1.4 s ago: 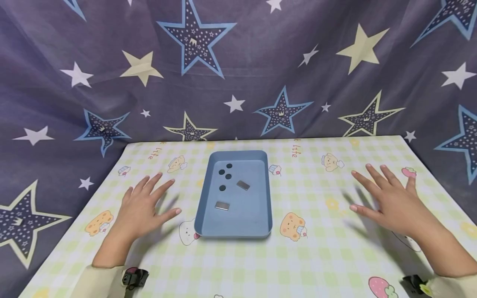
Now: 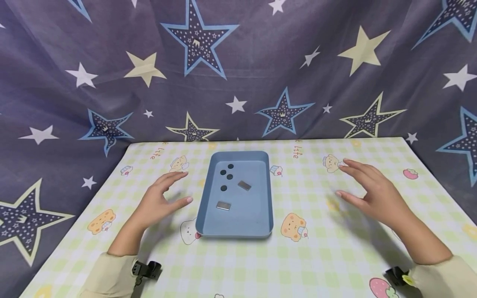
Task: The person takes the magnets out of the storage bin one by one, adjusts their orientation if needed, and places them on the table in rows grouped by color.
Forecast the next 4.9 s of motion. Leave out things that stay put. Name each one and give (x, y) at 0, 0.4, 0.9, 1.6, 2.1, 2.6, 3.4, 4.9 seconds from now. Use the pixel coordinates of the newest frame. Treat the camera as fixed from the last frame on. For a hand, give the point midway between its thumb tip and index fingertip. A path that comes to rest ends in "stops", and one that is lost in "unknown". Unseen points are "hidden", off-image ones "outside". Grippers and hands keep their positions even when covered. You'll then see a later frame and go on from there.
left hand: (184, 185) (188, 185) (191, 184) (193, 179) (195, 179) (197, 177) (200, 178) (201, 178)
right hand: (331, 179) (322, 178) (313, 178) (298, 182) (287, 181) (277, 178) (262, 175) (245, 171)

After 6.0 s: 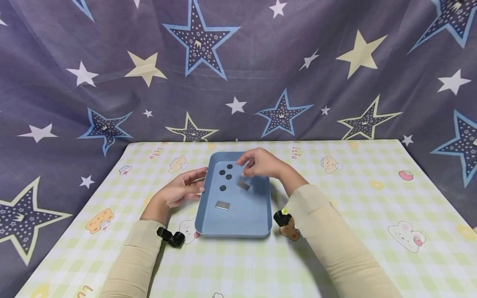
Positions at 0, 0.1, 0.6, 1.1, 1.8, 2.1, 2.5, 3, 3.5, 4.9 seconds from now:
silver rectangular magnet: (244, 185) (244, 185) (244, 185) (244, 185) (243, 184) (244, 185) (243, 183) (240, 181) (241, 176) (263, 165)
right hand: (234, 170) (233, 169) (233, 171) (235, 180) (235, 184) (236, 186) (236, 185) (232, 180) (232, 174) (255, 161)

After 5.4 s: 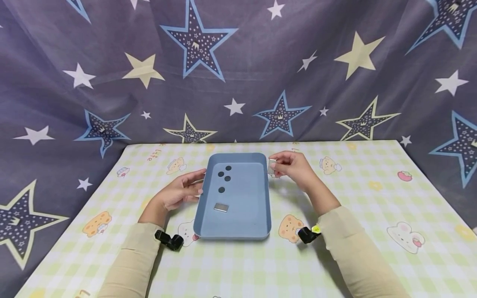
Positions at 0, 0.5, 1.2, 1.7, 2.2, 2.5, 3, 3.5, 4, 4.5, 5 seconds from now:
silver rectangular magnet: (272, 166) (284, 168) (293, 172) (295, 176) (296, 180) stops
right hand: (264, 162) (276, 163) (284, 168) (288, 171) (288, 176) (289, 178) (289, 180) (290, 180) (290, 177) (283, 171) (276, 169)

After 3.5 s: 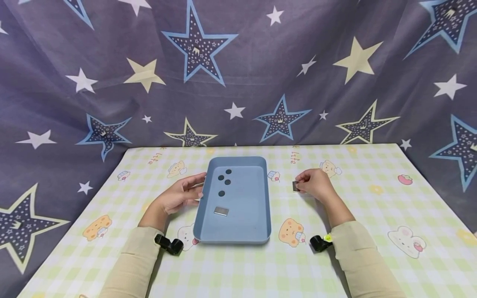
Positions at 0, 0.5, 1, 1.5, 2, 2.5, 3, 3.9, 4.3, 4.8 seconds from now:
right hand: (290, 183) (290, 180) (283, 174) (276, 172) (272, 171) (263, 172) (252, 170) (233, 164) (226, 164) (219, 167)

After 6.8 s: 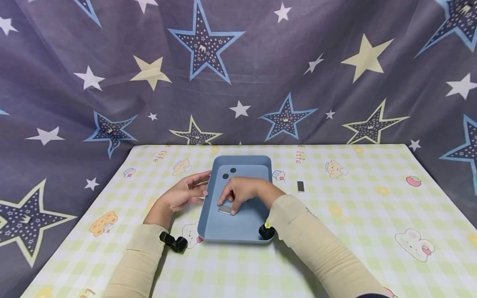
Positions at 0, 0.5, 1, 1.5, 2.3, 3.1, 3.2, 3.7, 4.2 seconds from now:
silver rectangular magnet: (225, 209) (225, 211) (226, 208) (227, 207) (225, 201) (229, 189) (230, 189) (236, 186) (245, 185)
right hand: (220, 209) (220, 210) (222, 209) (222, 207) (219, 198) (222, 185) (223, 185) (230, 182) (238, 181)

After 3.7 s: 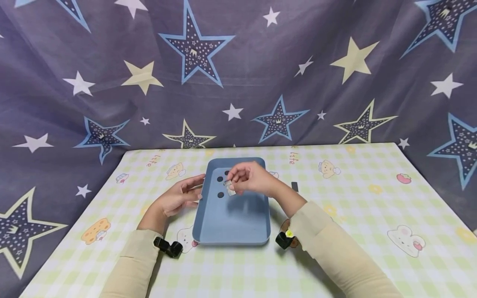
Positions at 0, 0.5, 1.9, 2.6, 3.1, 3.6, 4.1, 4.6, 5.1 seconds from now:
silver rectangular magnet: (230, 188) (239, 187) (261, 188) (272, 186) (280, 183) (285, 180) (294, 175) (305, 172) (314, 170)
right hand: (223, 184) (232, 183) (254, 183) (267, 181) (274, 177) (279, 175) (289, 169) (298, 167) (309, 164)

